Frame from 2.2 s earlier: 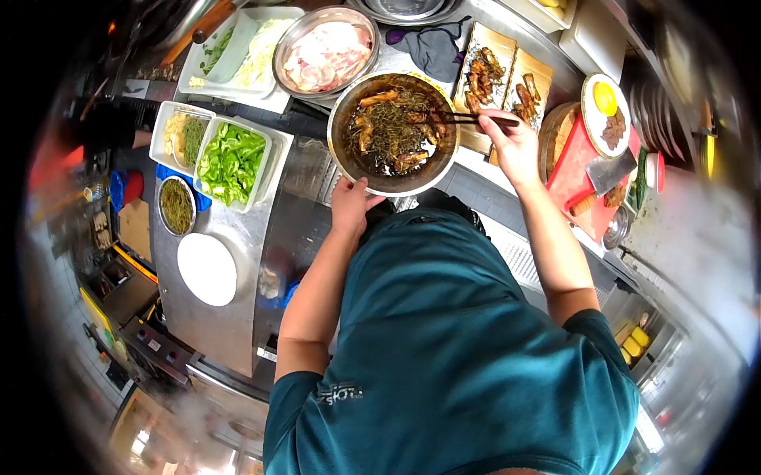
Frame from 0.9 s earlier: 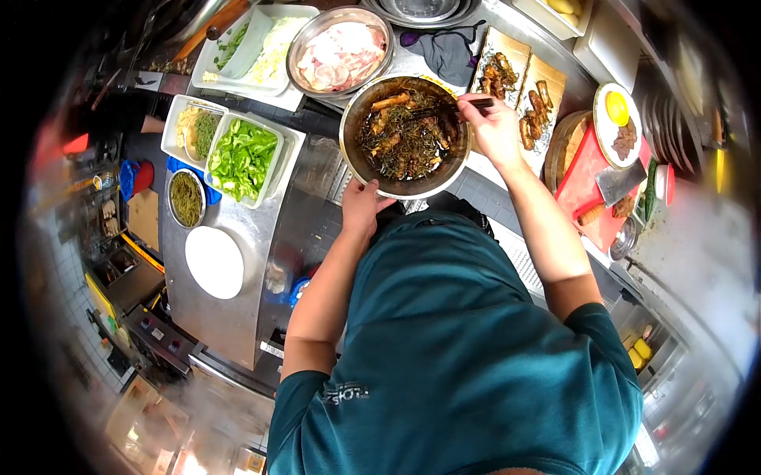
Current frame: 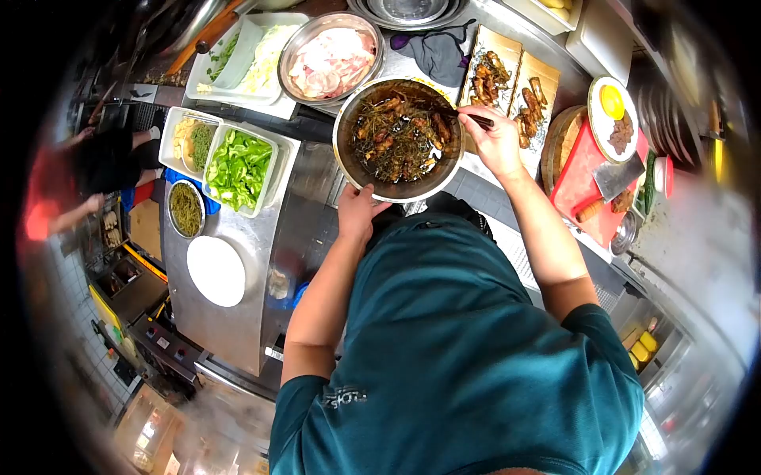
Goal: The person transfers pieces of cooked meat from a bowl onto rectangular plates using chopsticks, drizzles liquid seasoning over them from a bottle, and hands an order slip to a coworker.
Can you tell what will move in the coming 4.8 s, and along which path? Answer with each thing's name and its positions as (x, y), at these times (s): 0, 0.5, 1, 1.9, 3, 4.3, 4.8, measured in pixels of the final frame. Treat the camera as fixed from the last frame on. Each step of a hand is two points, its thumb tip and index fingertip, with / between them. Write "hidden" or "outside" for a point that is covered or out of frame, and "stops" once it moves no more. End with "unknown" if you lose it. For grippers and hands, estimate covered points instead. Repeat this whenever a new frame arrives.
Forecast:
pair of dark chopsticks: (449, 113) (452, 110) (460, 111) (430, 122) (534, 126) (464, 133) (482, 133)
browned pork rib piece: hidden hidden (410, 104) (399, 110) (466, 108) (524, 131) (524, 131)
right hand: (464, 119)/(462, 111) (461, 112)/(460, 107) (473, 115)/(471, 106) (438, 113)/(434, 109) (567, 132)/(562, 132) (478, 135)/(477, 129) (506, 128)/(503, 126)

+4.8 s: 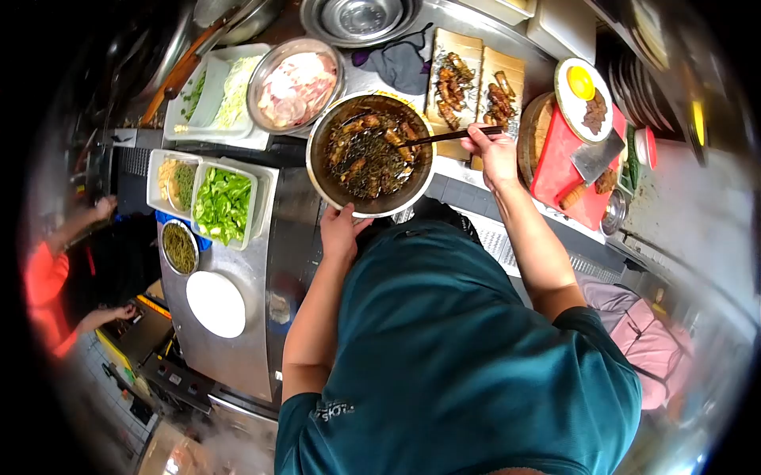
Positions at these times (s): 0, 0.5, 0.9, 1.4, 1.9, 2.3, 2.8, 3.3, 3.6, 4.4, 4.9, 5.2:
pair of dark chopsticks: (449, 137) (506, 99) (513, 99) (450, 132) (486, 131) (478, 121) (491, 121) (489, 121) (501, 118) (466, 140) (458, 133) (463, 138)
browned pork rib piece: (401, 146) (448, 91) (447, 92) (437, 115) (437, 115) (438, 116) (434, 115) (434, 114) (455, 97) (450, 107) stops
right hand: (472, 128)/(470, 127) (537, 99)/(534, 96) (541, 101)/(540, 96) (465, 130)/(463, 127) (498, 135)/(496, 128) (498, 124)/(497, 119) (520, 126)/(519, 122) (513, 123)/(512, 119) (513, 127)/(514, 122) (485, 147)/(485, 140) (479, 129)/(476, 126) (480, 137)/(479, 133)

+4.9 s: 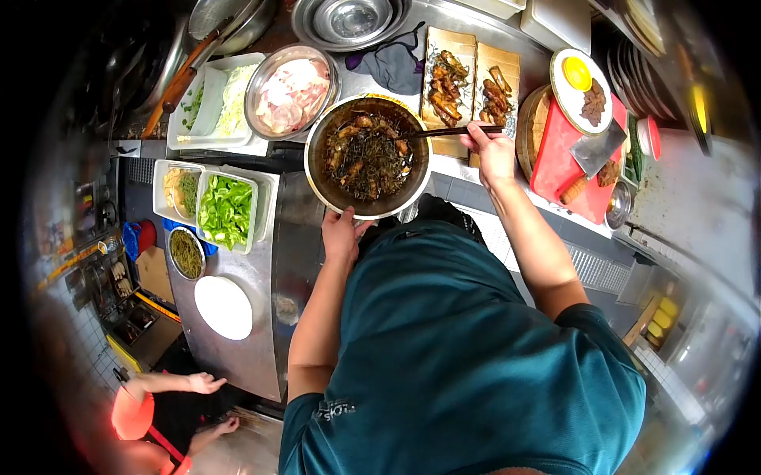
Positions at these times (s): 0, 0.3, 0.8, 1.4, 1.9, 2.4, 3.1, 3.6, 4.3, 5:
pair of dark chopsticks: (452, 131) (456, 135) (454, 134) (547, 115) (522, 109) (431, 131) (427, 153) (452, 131) (474, 75) (409, 162)
browned pork rib piece: (401, 144) (405, 143) (403, 144) (491, 108) (495, 116) stops
browned pork rib piece: hidden hidden hidden hidden hidden (379, 164) (378, 160) (392, 127) (448, 62) (445, 66)
right hand: (472, 126)/(470, 123) (473, 133)/(472, 130) (475, 128)/(473, 126) (579, 115)/(577, 112) (554, 107)/(550, 102) (446, 134)/(442, 125) (452, 141)/(450, 139) (490, 127)/(487, 124) (485, 87)/(486, 82) (427, 151)/(423, 146)

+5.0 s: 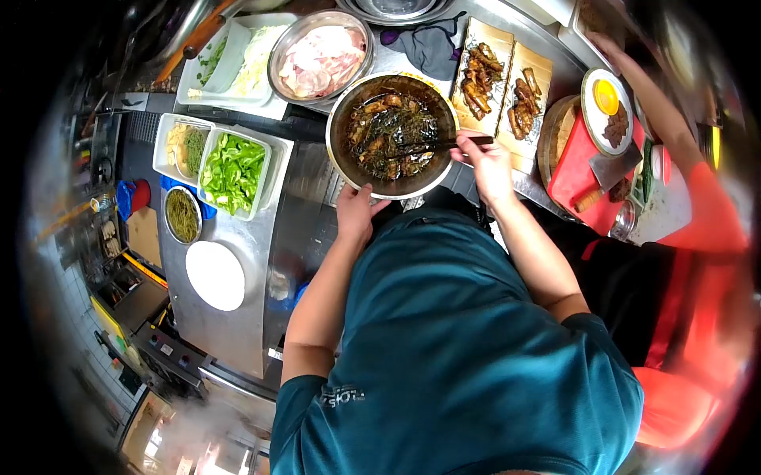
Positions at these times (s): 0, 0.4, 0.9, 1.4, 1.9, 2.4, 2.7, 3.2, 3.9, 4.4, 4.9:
pair of dark chopsticks: (441, 146) (448, 144) (440, 143) (419, 142) (433, 115) (414, 100) (419, 107) (500, 117) (564, 112) (453, 113) (459, 104)
browned pork rib piece: hidden hidden hidden hidden hidden (372, 107) (393, 101) (422, 93) (527, 94) stops
right hand: (461, 138)/(457, 133) (473, 136)/(470, 136) (460, 142)/(458, 134) (416, 146)/(411, 137) (436, 114)/(434, 107) (417, 102)/(415, 96) (415, 109)/(416, 104) (515, 129)/(513, 123) (573, 122)/(578, 118) (468, 119)/(467, 112) (484, 102)/(482, 100)

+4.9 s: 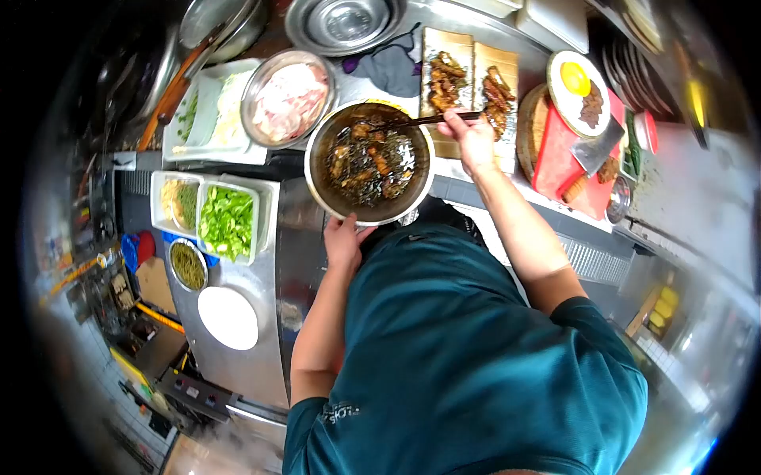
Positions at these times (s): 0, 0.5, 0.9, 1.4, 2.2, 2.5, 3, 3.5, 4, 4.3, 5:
pair of dark chopsticks: (424, 121) (428, 122) (490, 116) (547, 117) (457, 147) (426, 147) (441, 143) (511, 92) (493, 96) (464, 139) (445, 152)
browned pork rib piece: (365, 129) (365, 130) (417, 102) (497, 114) (497, 104) (497, 104) (497, 104) (497, 104) hidden hidden hidden
browned pork rib piece: (379, 160) (379, 160) (379, 160) (379, 160) (379, 160) (379, 160) (385, 158) (443, 87) (447, 92) stops
right hand: (449, 114)/(446, 112) (438, 117)/(434, 118) (524, 120)/(522, 118) (570, 123)/(570, 119) (481, 145)/(477, 137) (441, 142)/(439, 138) (468, 136)/(466, 133) (541, 94)/(540, 89) (512, 101)/(511, 92) (483, 139)/(478, 129) (470, 142)/(467, 140)

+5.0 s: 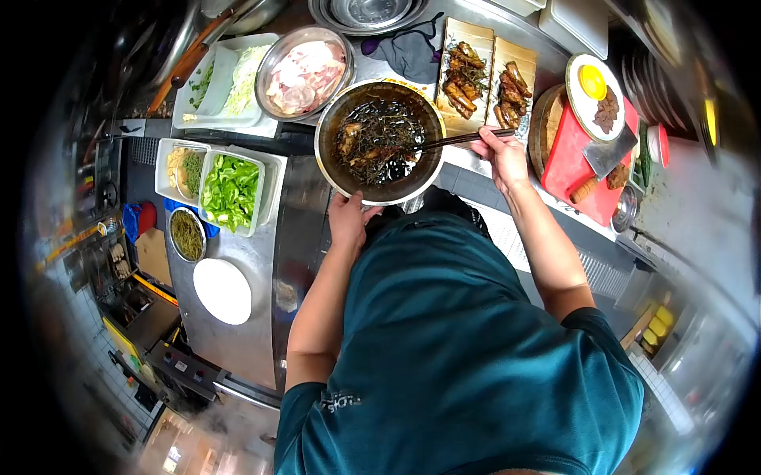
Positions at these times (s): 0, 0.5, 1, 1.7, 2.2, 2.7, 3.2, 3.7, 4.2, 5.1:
pair of dark chopsticks: (458, 139) (471, 138) (490, 118) (539, 83) (403, 137) (405, 117) (409, 111) (498, 104) (558, 100) (419, 146)
browned pork rib piece with dark leaves: (403, 157) (411, 154) (419, 120) (465, 61) stops
browned pork rib piece: (348, 139) (348, 139) (348, 139) (348, 139) (348, 139) (360, 123) (362, 126) (425, 104) (522, 84) (519, 85)
right hand: (483, 131)/(481, 129) (497, 129)/(495, 130) (528, 117)/(526, 115) (569, 90)/(565, 84) (397, 142)/(391, 134) (408, 115)/(408, 112) (420, 105)/(417, 107) (524, 107)/(521, 103) (565, 104)/(568, 102) (426, 147)/(421, 142)

